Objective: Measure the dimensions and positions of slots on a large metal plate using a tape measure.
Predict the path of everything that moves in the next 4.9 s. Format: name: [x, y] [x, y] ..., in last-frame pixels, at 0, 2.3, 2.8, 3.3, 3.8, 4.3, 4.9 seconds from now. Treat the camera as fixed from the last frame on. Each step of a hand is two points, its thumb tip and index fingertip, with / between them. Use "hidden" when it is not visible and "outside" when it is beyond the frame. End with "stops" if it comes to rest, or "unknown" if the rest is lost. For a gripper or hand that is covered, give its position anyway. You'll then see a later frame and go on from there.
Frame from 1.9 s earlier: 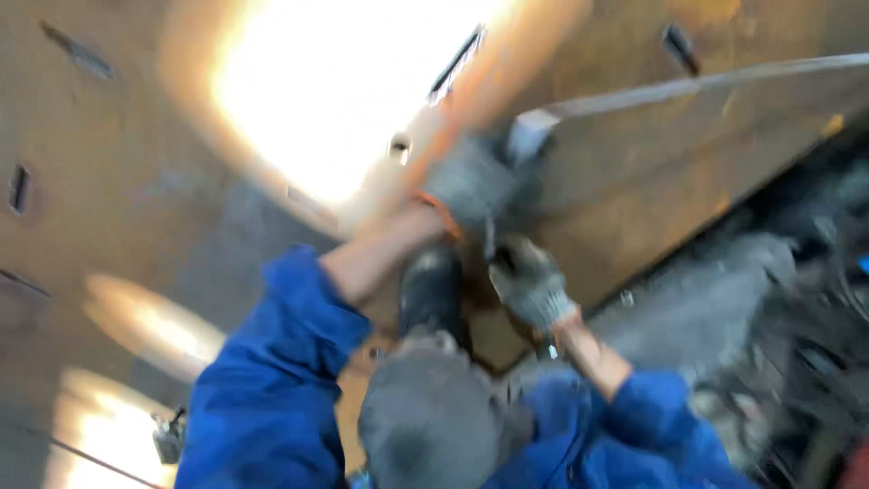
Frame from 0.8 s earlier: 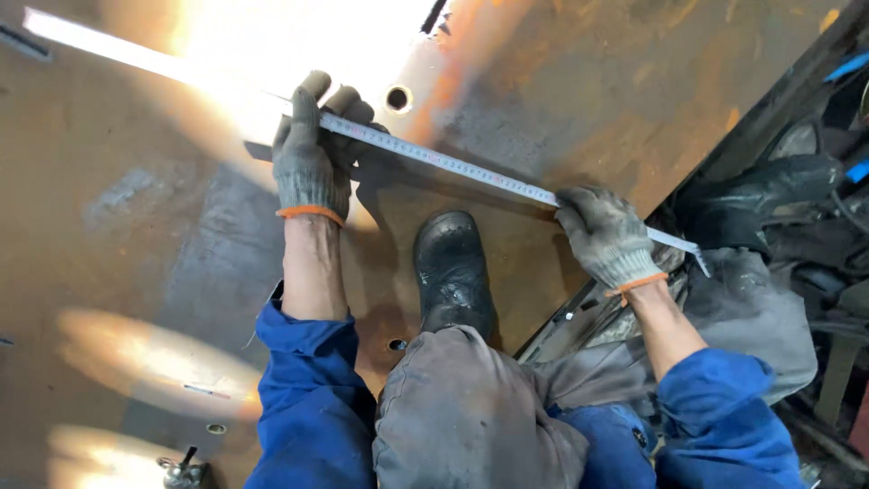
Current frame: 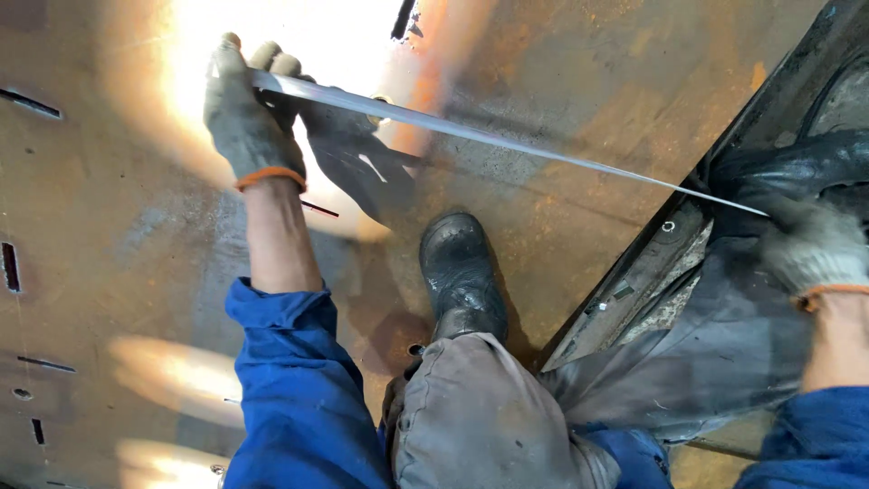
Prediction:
white measuring tape strip: [489, 140] hidden hidden hidden [678, 274] stops
left hand: [221, 46]/[233, 34] [429, 196]/[425, 152] [504, 228]/[501, 186] [408, 229]/[402, 182] [379, 195]/[360, 142] [390, 202]/[376, 151] [383, 198]/[371, 147]

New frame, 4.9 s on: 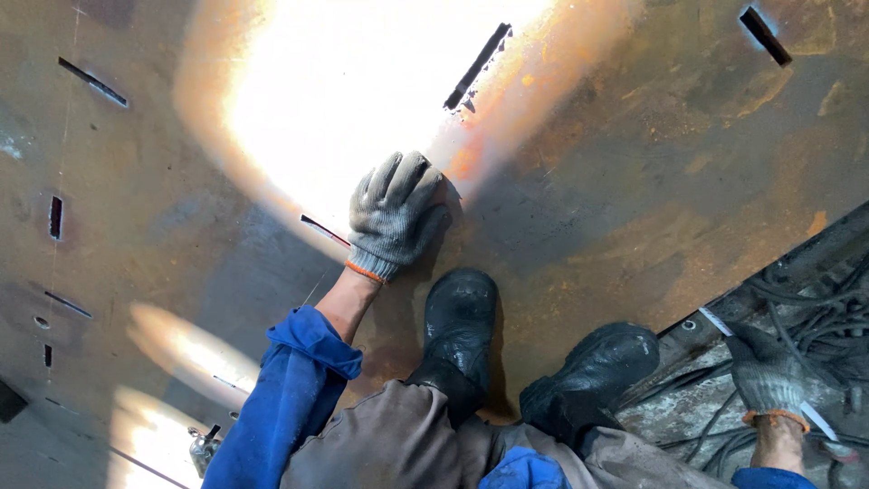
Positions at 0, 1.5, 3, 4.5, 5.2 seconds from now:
white measuring tape strip: [720, 325] [790, 428] [763, 385] [693, 374] [744, 382]
left hand: [441, 214]/[437, 173] [446, 221]/[421, 183] [324, 257]/[304, 221] [415, 219]/[400, 167] [412, 215]/[395, 172]
right hand: [734, 341]/[738, 330] [704, 340]/[706, 328] [675, 325]/[674, 316] [643, 335]/[634, 326] [665, 321]/[658, 308]

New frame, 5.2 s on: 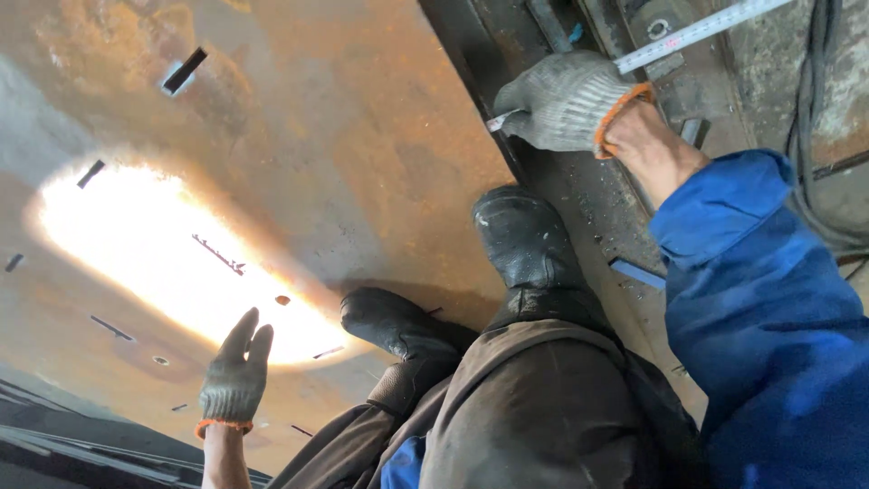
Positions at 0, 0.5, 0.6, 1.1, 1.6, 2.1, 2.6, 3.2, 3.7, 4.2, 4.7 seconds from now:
white measuring tape strip: [686, 37] [695, 25] [677, 30] [576, 7] [755, 89] outside [841, 65] [801, 81] [661, 20] [669, 33] [702, 35]
left hand: [267, 329]/[251, 312] [262, 330]/[249, 312] [264, 335]/[253, 317] [290, 340]/[264, 326] [329, 324]/[303, 306] [333, 318]/[303, 298] [333, 317]/[310, 298] [339, 315]/[314, 296] [332, 324]/[310, 309] [359, 306]/[344, 289] [355, 311]/[338, 297]
right hand: [509, 127]/[506, 113] [514, 113]/[520, 83] [519, 109]/[523, 81] [539, 112]/[547, 88] [566, 100]/[557, 79] outside outside [578, 86]/[579, 55] [478, 123]/[476, 94] [495, 137]/[499, 116] [500, 155]/[493, 131]

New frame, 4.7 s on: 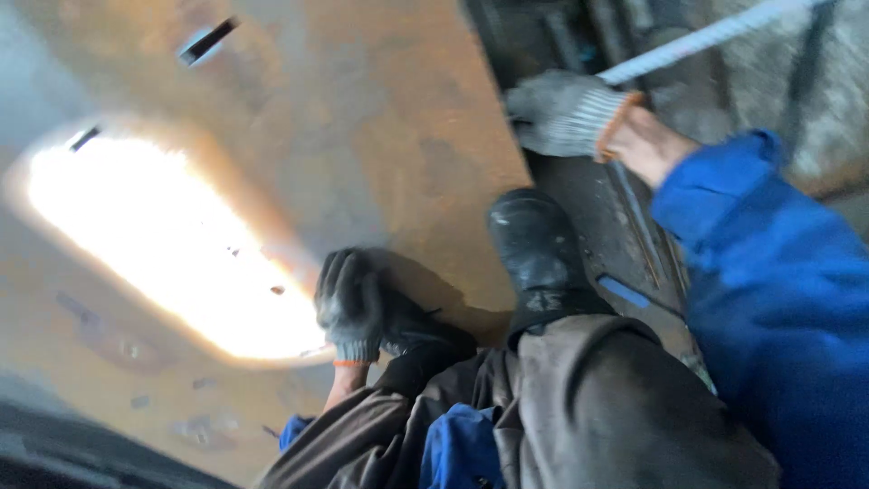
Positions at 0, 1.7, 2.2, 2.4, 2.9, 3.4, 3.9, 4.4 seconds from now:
white measuring tape strip: [699, 39] hidden [502, 109] [636, 139] [689, 61] [601, 89] [612, 91] [630, 98]
left hand: [370, 271]/[354, 255] [335, 295]/[313, 272] [339, 294]/[316, 271] [335, 295]/[314, 270] [333, 282]/[322, 262] [201, 266]/[176, 243] stops

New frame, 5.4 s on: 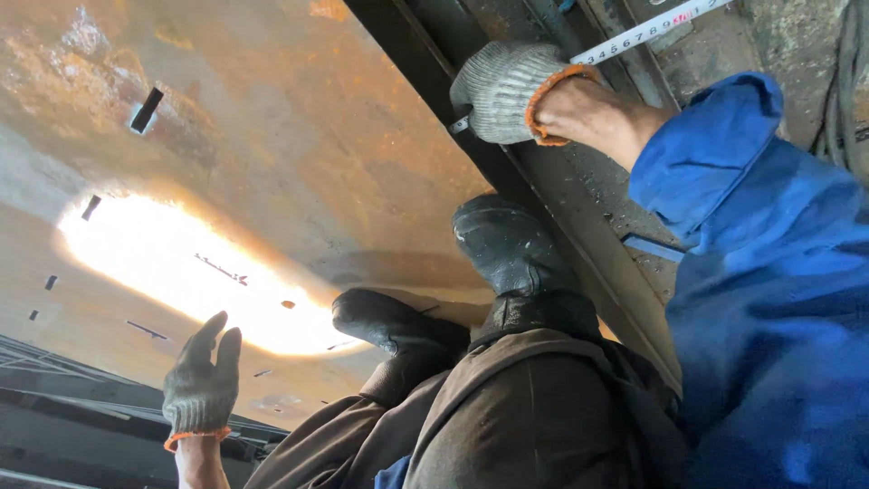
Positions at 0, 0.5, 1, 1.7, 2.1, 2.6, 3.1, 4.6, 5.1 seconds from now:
white measuring tape strip: [641, 33] [623, 22] [602, 2] outside outside hidden hidden [642, 12] [622, 18]
left hand: [234, 330]/[218, 314] [230, 338]/[216, 324] [234, 358]/[222, 342] [299, 350]/[292, 333] [300, 343]/[296, 327] [298, 356]/[296, 337] [312, 356]/[307, 335] [316, 328]/[314, 314] [318, 332]/[315, 319]
right hand: [483, 114]/[471, 110] [467, 104]/[467, 98] [465, 108]/[474, 88] [489, 104]/[481, 93] [478, 119]/[479, 104] [510, 119]/[505, 92] [559, 110]/[550, 94] [476, 124]/[481, 117] [463, 130]/[469, 116]

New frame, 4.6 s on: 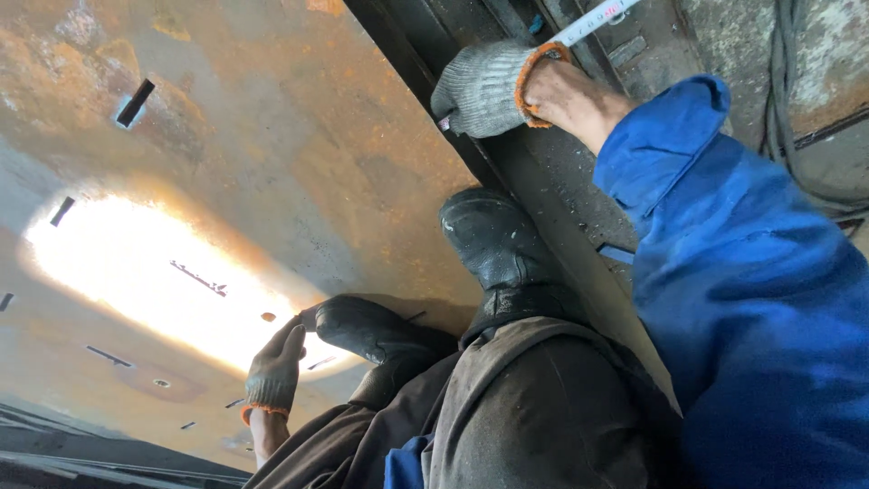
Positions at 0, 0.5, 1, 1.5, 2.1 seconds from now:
white measuring tape strip: [592, 20] [576, 25] [582, 28] [565, 32] [561, 37]

